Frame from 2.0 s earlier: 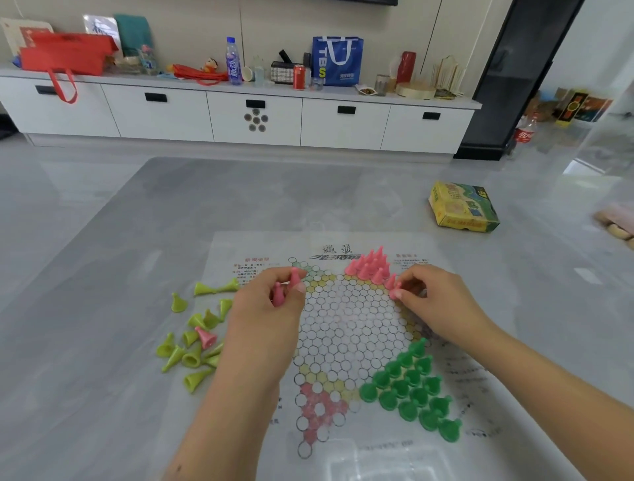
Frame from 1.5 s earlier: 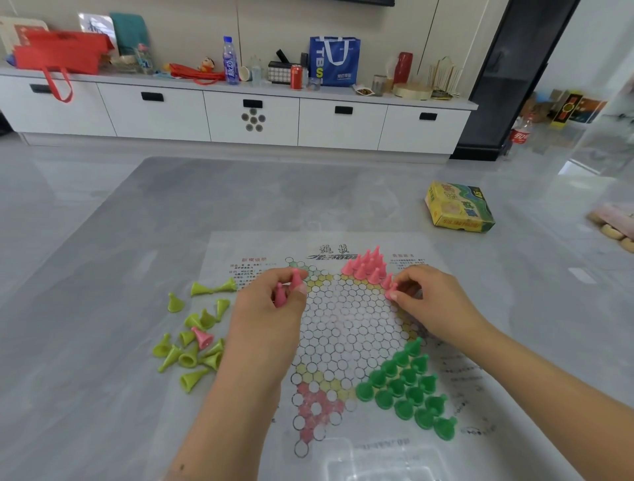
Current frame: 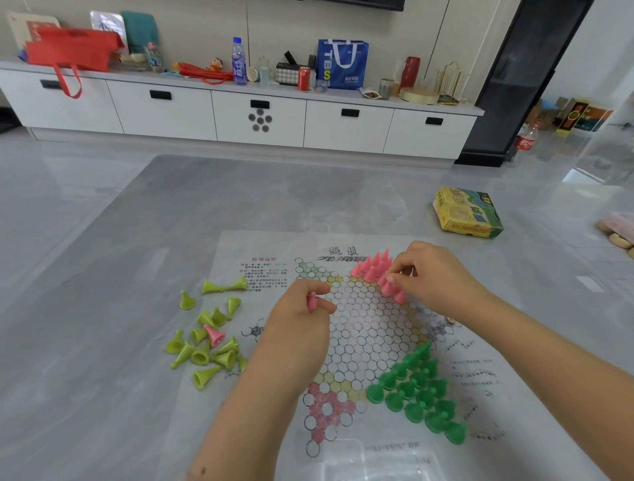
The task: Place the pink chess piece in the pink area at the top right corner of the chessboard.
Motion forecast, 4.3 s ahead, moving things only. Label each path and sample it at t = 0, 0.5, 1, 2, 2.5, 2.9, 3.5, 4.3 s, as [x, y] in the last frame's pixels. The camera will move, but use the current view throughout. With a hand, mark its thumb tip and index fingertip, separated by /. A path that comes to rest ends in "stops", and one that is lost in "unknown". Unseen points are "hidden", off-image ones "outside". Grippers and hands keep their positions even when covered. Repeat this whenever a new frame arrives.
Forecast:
pink cone chess piece: [312, 301] [306, 300] [290, 286] [269, 282] [320, 283] [353, 268] [374, 278] [372, 286]
pink cone chess piece: [215, 337] [215, 337] [215, 337] [251, 344] [267, 346] [296, 314] [300, 281] [284, 278]
pink cone chess piece: hidden hidden hidden hidden hidden hidden [262, 303] [247, 299]
left hand: [312, 296]/[334, 282] [317, 297]/[329, 277] [286, 283]/[309, 265] [267, 324]/[255, 323] [271, 331]/[256, 332] [298, 300]/[295, 313] [300, 273]/[309, 272] [286, 271]/[289, 271]
right hand: [387, 273]/[385, 284] [388, 277]/[385, 287] [364, 264]/[361, 271] [269, 279]/[264, 277] [318, 277]/[312, 275] [348, 260]/[350, 260] [371, 272]/[371, 273] [370, 276]/[371, 277]

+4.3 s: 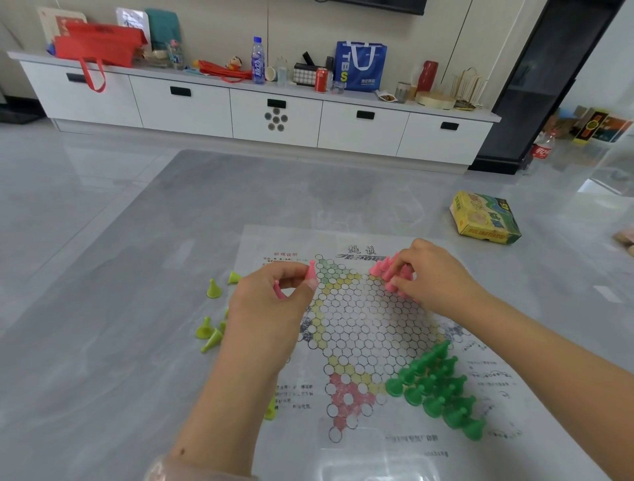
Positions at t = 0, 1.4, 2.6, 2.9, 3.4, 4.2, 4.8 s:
pink cone chess piece: [311, 272] [377, 272] [379, 278] stops
pink cone chess piece: [278, 290] hidden [286, 288] [286, 288] [289, 289] [307, 290] [310, 292]
left hand: [315, 265]/[319, 265] [286, 296]/[306, 281] [282, 289]/[303, 277] [283, 290]/[303, 278] [287, 286]/[306, 278] [318, 284]/[312, 281] [320, 286]/[315, 284]
right hand: [390, 275]/[390, 276] [377, 263]/[375, 272] [381, 267]/[372, 275] stops

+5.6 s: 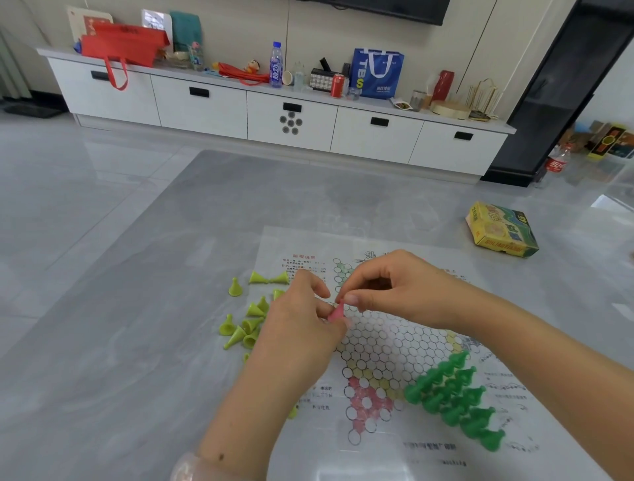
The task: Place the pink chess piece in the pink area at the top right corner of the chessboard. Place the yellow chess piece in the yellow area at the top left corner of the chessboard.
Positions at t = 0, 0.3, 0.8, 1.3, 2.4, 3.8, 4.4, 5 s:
pink cone chess piece: [337, 313] [331, 300] [393, 255] [382, 276] hidden [384, 281] stops
yellow-green cone chess piece: hidden hidden hidden hidden [301, 287] [291, 319] stops
yellow-green cone chess piece: hidden hidden hidden hidden hidden [239, 280] [267, 286] [307, 299]
left hand: [348, 308]/[331, 289] [330, 305]/[311, 283] [251, 313]/[252, 303] [254, 282]/[252, 299] [287, 283]/[290, 299] [223, 265]/[236, 283] [259, 277]/[271, 296] [287, 297]/[286, 305]
right hand: [340, 299]/[334, 302] [341, 282]/[337, 290] [402, 243]/[397, 253] [387, 266]/[382, 273] [342, 269]/[323, 257] [291, 313]/[287, 312] [311, 309]/[297, 300] [307, 301]/[299, 293]

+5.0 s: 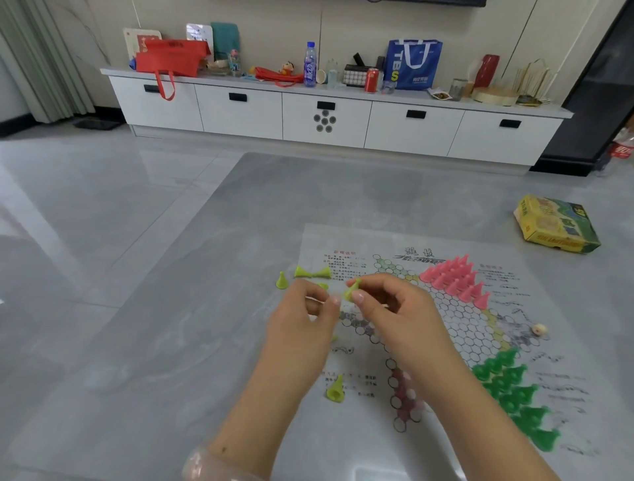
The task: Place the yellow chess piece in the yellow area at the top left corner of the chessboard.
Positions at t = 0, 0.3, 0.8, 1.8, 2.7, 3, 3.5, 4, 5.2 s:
yellow-green cone chess piece: [352, 293] [364, 297] [346, 305] hidden [347, 307] stops
yellow-green cone chess piece: [327, 339] [328, 338] [306, 301] [375, 305] [374, 308] [371, 310] [365, 317] [364, 319] [367, 322]
left hand: [332, 290]/[331, 298] [327, 322]/[324, 306] [305, 294]/[304, 284] [379, 309]/[371, 298] [301, 322]/[288, 314] [292, 301]/[282, 308] [273, 266]/[283, 270] [310, 288]/[321, 273] [274, 293]/[275, 297]
right hand: [351, 294]/[344, 286] [363, 294]/[359, 285] [344, 302]/[341, 300] [375, 308]/[369, 304] [372, 306]/[366, 308] [372, 305]/[364, 307] [366, 310]/[359, 309] stops

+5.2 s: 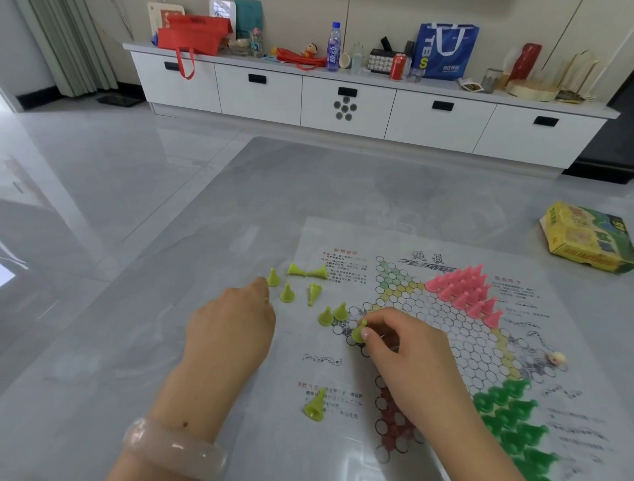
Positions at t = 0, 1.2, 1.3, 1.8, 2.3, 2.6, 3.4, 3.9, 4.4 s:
yellow-green cone chess piece: [359, 333] [335, 329] stops
yellow-green cone chess piece: hidden [282, 292] [289, 292] [326, 314] [376, 297] [368, 299] [353, 307] stops
yellow-green cone chess piece: hidden hidden hidden hidden [288, 331] [286, 322] [358, 369] [358, 369] [374, 320]
yellow-green cone chess piece: hidden hidden hidden hidden [298, 309] [274, 300] [265, 299] [278, 300] [303, 278]
yellow-green cone chess piece: hidden hidden hidden hidden hidden [263, 308] [270, 288] [278, 302] [287, 319]
left hand: [260, 292]/[262, 296] [291, 280]/[294, 281] [299, 284]/[302, 282] [340, 310]/[327, 302] [304, 279]/[299, 288] [280, 287]/[290, 274] [270, 277]/[284, 269] [288, 280]/[298, 269] [300, 249]/[313, 276]
right hand: [361, 322]/[351, 321] [335, 323]/[332, 320] [338, 326]/[338, 318] [327, 317]/[315, 317] [373, 293]/[369, 293] [363, 298]/[362, 294] [355, 305]/[354, 298] [338, 335]/[355, 339] [373, 321]/[370, 320]

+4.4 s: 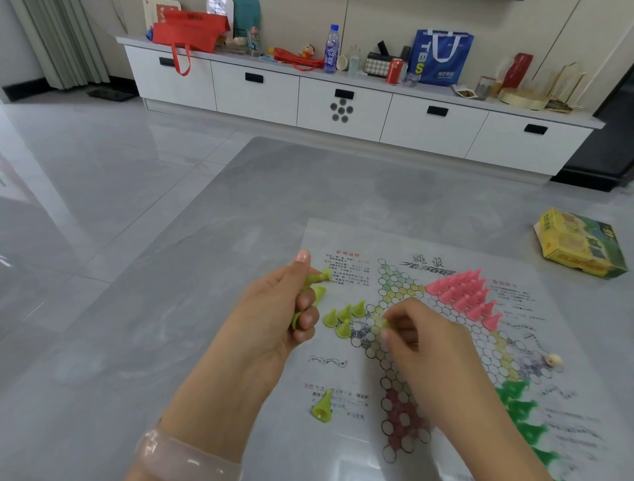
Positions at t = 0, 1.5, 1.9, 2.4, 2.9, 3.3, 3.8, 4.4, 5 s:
yellow-green cone chess piece: [381, 322] [358, 323] stops
yellow-green cone chess piece: [313, 280] [336, 307] [351, 315] [377, 312] [361, 338] stops
yellow-green cone chess piece: [323, 408] [323, 408] [323, 408] [327, 399] [317, 323] [305, 314] [324, 322] [349, 319] [396, 294]
yellow-green cone chess piece: [297, 320] hidden [263, 313] [263, 313] [263, 313] [263, 313] [263, 313] [263, 313] [270, 317]
left hand: [310, 251]/[323, 278] [347, 312]/[334, 301] [358, 321]/[345, 305] [347, 407]/[326, 384] [328, 316]/[322, 314] [315, 306]/[309, 302] [331, 322]/[326, 313] [336, 325]/[345, 310] [276, 315]/[281, 294]
right hand: [380, 323]/[377, 322] [359, 305]/[351, 305] [354, 318]/[349, 316] [375, 312]/[371, 314] [360, 332]/[360, 334] [354, 334]/[356, 333] [357, 329]/[357, 333] [343, 328]/[335, 315] [400, 293]/[387, 284]

